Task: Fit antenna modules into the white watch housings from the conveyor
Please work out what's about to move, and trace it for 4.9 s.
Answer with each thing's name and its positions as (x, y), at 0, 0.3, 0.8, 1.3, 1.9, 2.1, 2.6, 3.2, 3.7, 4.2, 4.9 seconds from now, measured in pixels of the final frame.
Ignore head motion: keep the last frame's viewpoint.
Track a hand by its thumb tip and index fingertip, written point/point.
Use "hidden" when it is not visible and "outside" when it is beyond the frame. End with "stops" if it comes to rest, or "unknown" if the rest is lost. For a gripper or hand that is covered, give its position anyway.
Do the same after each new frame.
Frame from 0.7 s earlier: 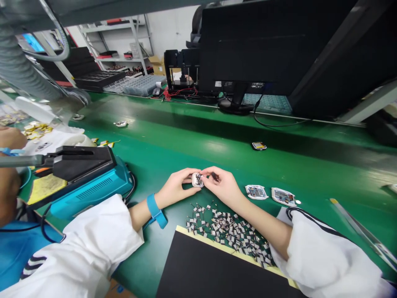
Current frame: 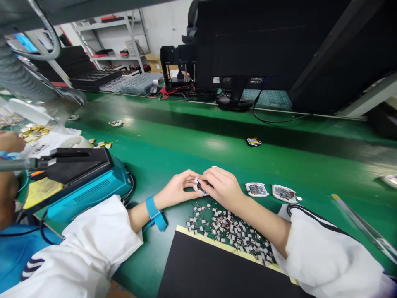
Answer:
left hand: (203, 197)/(201, 181) (202, 191)/(201, 177) (202, 191)/(199, 175) (203, 193)/(198, 176) (202, 193)/(197, 176) (201, 189)/(196, 174) (203, 194)/(200, 179) (203, 197)/(201, 181) stops
right hand: (200, 181)/(202, 183) (203, 178)/(197, 178) (202, 177)/(200, 177) (202, 177)/(201, 179) (202, 181)/(201, 181) (202, 180)/(198, 174) (202, 179)/(201, 180) (202, 180)/(202, 182) stops

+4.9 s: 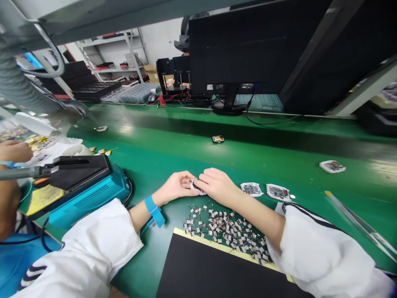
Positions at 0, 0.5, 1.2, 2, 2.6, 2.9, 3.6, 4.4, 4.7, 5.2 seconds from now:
white watch housing: (196, 187) (184, 142) (177, 145) stops
white watch housing: hidden (214, 174) (214, 174) (202, 180) stops
white watch housing: (251, 190) (250, 189) (255, 190) (261, 191) stops
left hand: (202, 197)/(197, 184) (191, 154)/(189, 145) (209, 212)/(208, 205) (195, 182)/(197, 181) (198, 185)/(202, 185) stops
right hand: (196, 184)/(198, 185) (253, 191)/(248, 178) (222, 187)/(225, 171) (202, 188)/(201, 175) (203, 189)/(200, 176) (202, 188)/(200, 177) stops

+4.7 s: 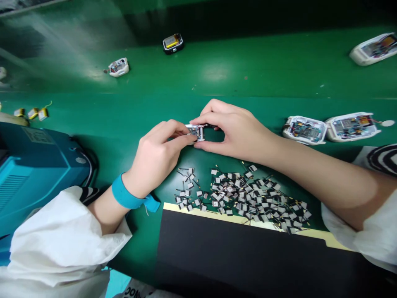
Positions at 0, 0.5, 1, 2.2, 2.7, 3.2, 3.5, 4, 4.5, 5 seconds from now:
white watch housing: (195, 132) (196, 132) (196, 133) (190, 134) (190, 134) (190, 137) (200, 141) (197, 143) (201, 143) (201, 143)
left hand: (189, 139)/(196, 139) (189, 140)/(197, 139) (191, 139)/(197, 139) (184, 139)/(196, 141) (184, 140)/(195, 141) (182, 142)/(193, 141) (177, 152)/(192, 118) (195, 154)/(199, 115) (198, 157)/(195, 112) (196, 157)/(191, 115)
right hand: (194, 144)/(192, 128) (196, 144)/(193, 129) (195, 145)/(192, 128) (198, 132)/(196, 134) (196, 133)/(196, 141) (196, 121)/(207, 122) (206, 130)/(209, 131) (204, 147)/(200, 143) (203, 141)/(202, 140) (203, 136)/(191, 137)

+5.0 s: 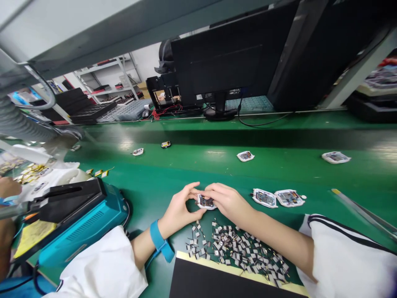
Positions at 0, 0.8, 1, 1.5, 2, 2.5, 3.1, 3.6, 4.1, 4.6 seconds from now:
white watch housing: (207, 201) (201, 200) (201, 200) (204, 201) (200, 203) (196, 203) (187, 165) (176, 160) stops
white watch housing: (246, 156) (246, 156) (246, 156) (246, 156) (246, 156) (246, 156) (220, 156) (221, 159) (201, 191) (201, 192)
left hand: (203, 210)/(201, 184) (205, 210)/(199, 187) (205, 210)/(199, 189) (204, 210)/(198, 190) (203, 209)/(199, 190) (202, 209)/(199, 191) (193, 173)/(196, 161) (196, 221)/(206, 228) (193, 209)/(198, 209) (199, 197)/(202, 200)
right hand: (207, 196)/(201, 196) (205, 194)/(203, 195) (205, 194)/(204, 197) (209, 199)/(202, 199) (204, 198)/(202, 197) (203, 202)/(200, 199) (235, 162)/(223, 152) (222, 164)/(223, 160) (206, 202)/(202, 190) (211, 187)/(211, 192)

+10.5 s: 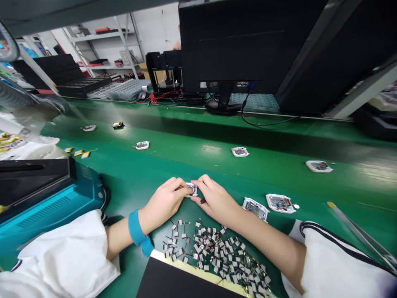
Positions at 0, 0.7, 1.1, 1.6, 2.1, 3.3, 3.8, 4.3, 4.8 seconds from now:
white watch housing: (191, 190) (191, 189) (192, 190) (191, 190) (188, 190) (189, 189) (189, 188) (190, 190) (197, 184)
left hand: (188, 193)/(193, 194) (188, 194)/(193, 194) (186, 193)/(194, 194) (185, 193)/(194, 194) (185, 193)/(194, 195) (186, 193)/(193, 195) (185, 191)/(192, 189) (185, 195)/(190, 172) (200, 193)/(202, 169)
right hand: (193, 198)/(190, 185) (193, 197)/(190, 184) (204, 193)/(198, 194) (208, 197)/(204, 193) (196, 185)/(191, 189) (194, 186)/(190, 192) (204, 175)/(201, 184) (197, 191)/(196, 188) (202, 185)/(201, 184)

